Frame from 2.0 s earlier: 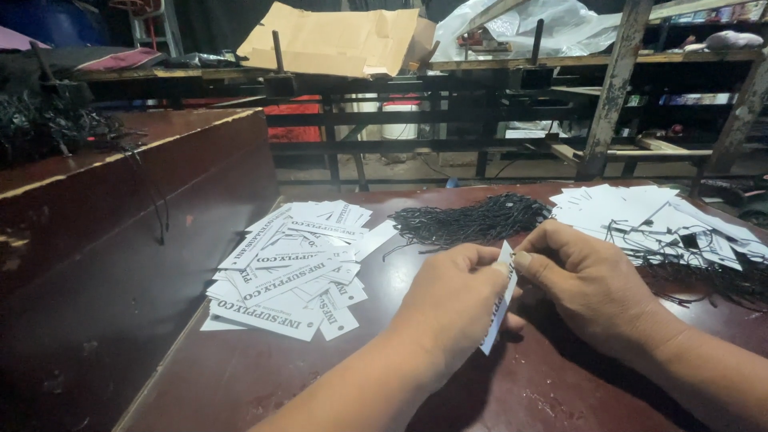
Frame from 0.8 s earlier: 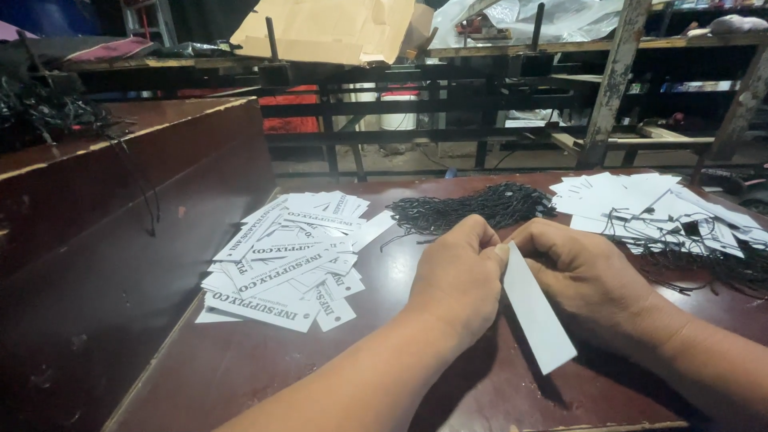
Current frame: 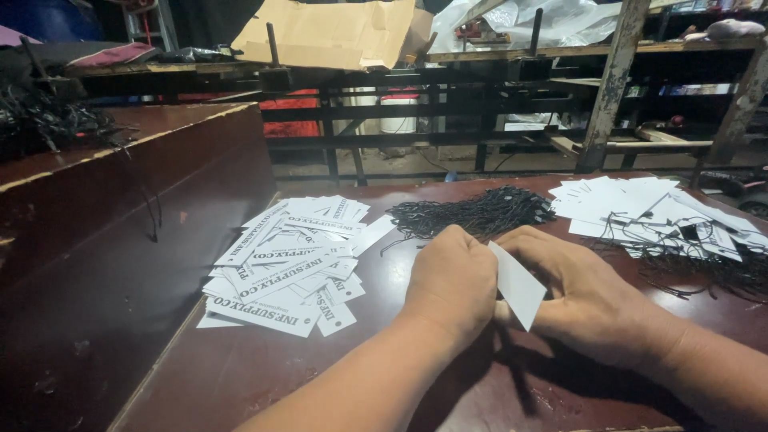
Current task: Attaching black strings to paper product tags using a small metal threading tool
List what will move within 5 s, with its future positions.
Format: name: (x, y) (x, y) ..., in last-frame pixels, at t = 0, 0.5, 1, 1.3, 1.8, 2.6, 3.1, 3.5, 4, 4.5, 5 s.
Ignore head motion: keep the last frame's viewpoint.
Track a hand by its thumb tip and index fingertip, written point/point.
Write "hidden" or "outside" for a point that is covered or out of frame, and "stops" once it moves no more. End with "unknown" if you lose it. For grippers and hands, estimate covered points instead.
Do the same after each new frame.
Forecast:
white printed paper tag: (517, 284) (541, 225) (566, 202) (561, 205) (565, 198) (562, 197) (598, 187) (614, 188) (607, 198) (657, 170) hidden
black tag string: hidden hidden (496, 255) (518, 256) (510, 267) (513, 259) (543, 242) (555, 237) (565, 240) (616, 236) hidden
left hand: (471, 251)/(481, 264) (485, 257)/(490, 274) (455, 248)/(467, 257) (445, 251)/(454, 249) (540, 285)/(500, 268) (542, 276)/(527, 306) (465, 250)/(471, 246) (418, 251)/(426, 234) (412, 250)/(420, 233) (453, 265)/(466, 258) (442, 263)/(454, 259)
right hand: (491, 312)/(481, 274) (519, 255)/(559, 287) (541, 223)/(526, 247) (534, 237)/(519, 242) (528, 243)/(511, 240) (529, 243)/(520, 242) (559, 218)/(553, 226) (574, 217)/(568, 223) (578, 232)/(593, 237) (653, 191)/(655, 186) (577, 220)/(569, 203)

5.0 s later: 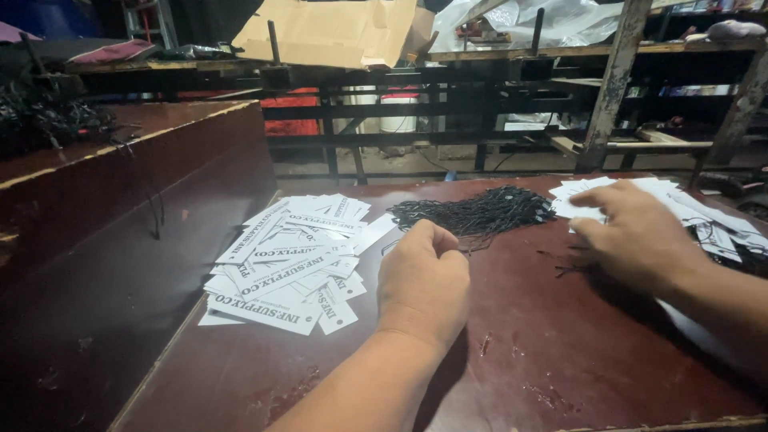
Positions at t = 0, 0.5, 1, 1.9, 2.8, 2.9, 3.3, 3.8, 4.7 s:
black tag string: hidden hidden hidden (547, 261) (549, 257) (552, 259) (565, 265) (525, 274) (490, 286)
left hand: (444, 262)/(457, 258) (447, 268)/(461, 266) (446, 272)/(463, 270) (444, 276)/(464, 274) (475, 279)/(468, 245) (458, 273)/(454, 240) (427, 245)/(427, 220) (460, 250)/(473, 252) (479, 265)/(486, 240)
right hand: (578, 221)/(571, 203) (537, 237)/(536, 223) (540, 235)/(536, 221) (552, 231)/(559, 247) (566, 257)/(557, 252) (573, 258)/(568, 244) (602, 247)/(597, 229) (581, 240)/(573, 237) (486, 278)/(495, 289)

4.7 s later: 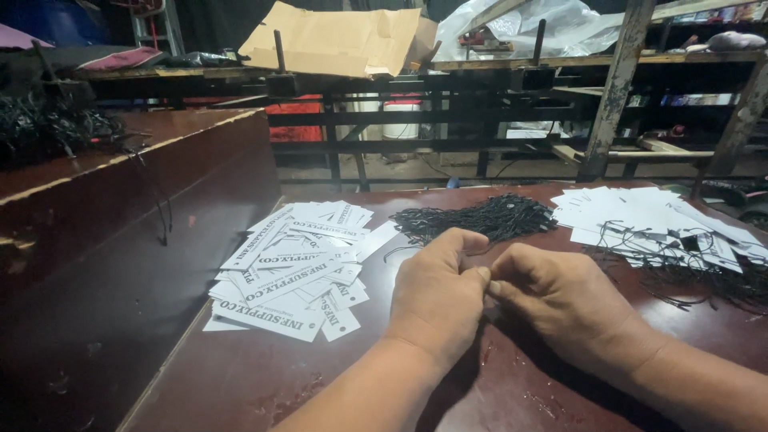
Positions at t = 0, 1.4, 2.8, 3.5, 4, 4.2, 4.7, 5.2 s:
white printed paper tag: hidden hidden hidden hidden (352, 234) (351, 235) (356, 231) (370, 239)
left hand: (480, 273)/(487, 248) (323, 261)/(287, 260) (289, 271)/(307, 256) (349, 265)/(369, 243) (360, 262)/(349, 221) (362, 265)/(350, 228) (357, 254)/(361, 229) (371, 263)/(372, 234)
right hand: (487, 286)/(495, 297) (518, 262)/(518, 272) (516, 263)/(514, 273) stops

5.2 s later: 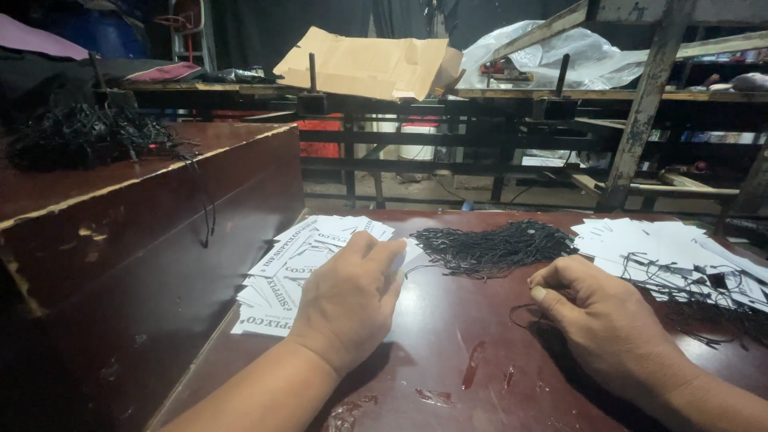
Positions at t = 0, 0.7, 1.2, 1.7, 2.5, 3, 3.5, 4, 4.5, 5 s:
white printed paper tag: (398, 256) (438, 268) (494, 271) (491, 290) (516, 303) (514, 307) (515, 307) (513, 309) (507, 322) (505, 328)
left hand: (399, 278)/(401, 251) (442, 294)/(451, 267) (491, 275)/(512, 274) (476, 304)/(488, 252) (515, 320)/(537, 301) (513, 317)/(537, 306) (510, 324)/(545, 312) (513, 322)/(542, 308) (512, 323)/(542, 304) (510, 318)/(543, 301)
right hand: (539, 291)/(536, 299) (519, 303)/(531, 314) (532, 296)/(535, 302) (536, 295)/(539, 304) (533, 299)/(530, 310) (532, 299)/(532, 313) (530, 298)/(532, 310) (531, 298)/(532, 312) stops

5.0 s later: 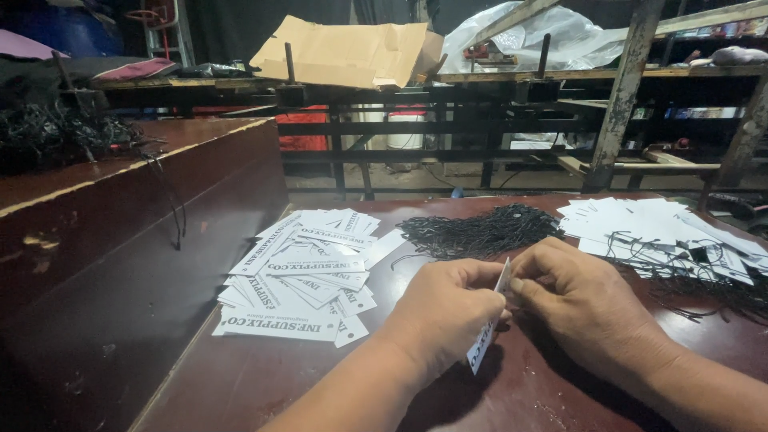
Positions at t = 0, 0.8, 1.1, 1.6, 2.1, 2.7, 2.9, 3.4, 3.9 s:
black tag string: hidden hidden hidden hidden hidden hidden (496, 282) (550, 264) (551, 258)
white printed paper tag: (490, 316) (490, 319) (495, 321) (485, 326) (501, 325) (548, 263) (558, 250) (619, 221) (612, 222)
left hand: (493, 306)/(526, 287) (497, 311)/(530, 280) (503, 317)/(529, 285) (511, 275)/(511, 290) (499, 286)/(497, 291) (483, 271)/(487, 292) (473, 265)/(479, 283) (415, 243)/(446, 245) (403, 235)/(401, 240)
right hand: (514, 284)/(511, 299) (515, 287)/(516, 289) (518, 280)/(519, 285) (506, 282)/(514, 287) (503, 288)/(510, 296) (504, 296)/(534, 318) (517, 271)/(549, 321) (564, 241)/(562, 260) (563, 248)/(583, 251)

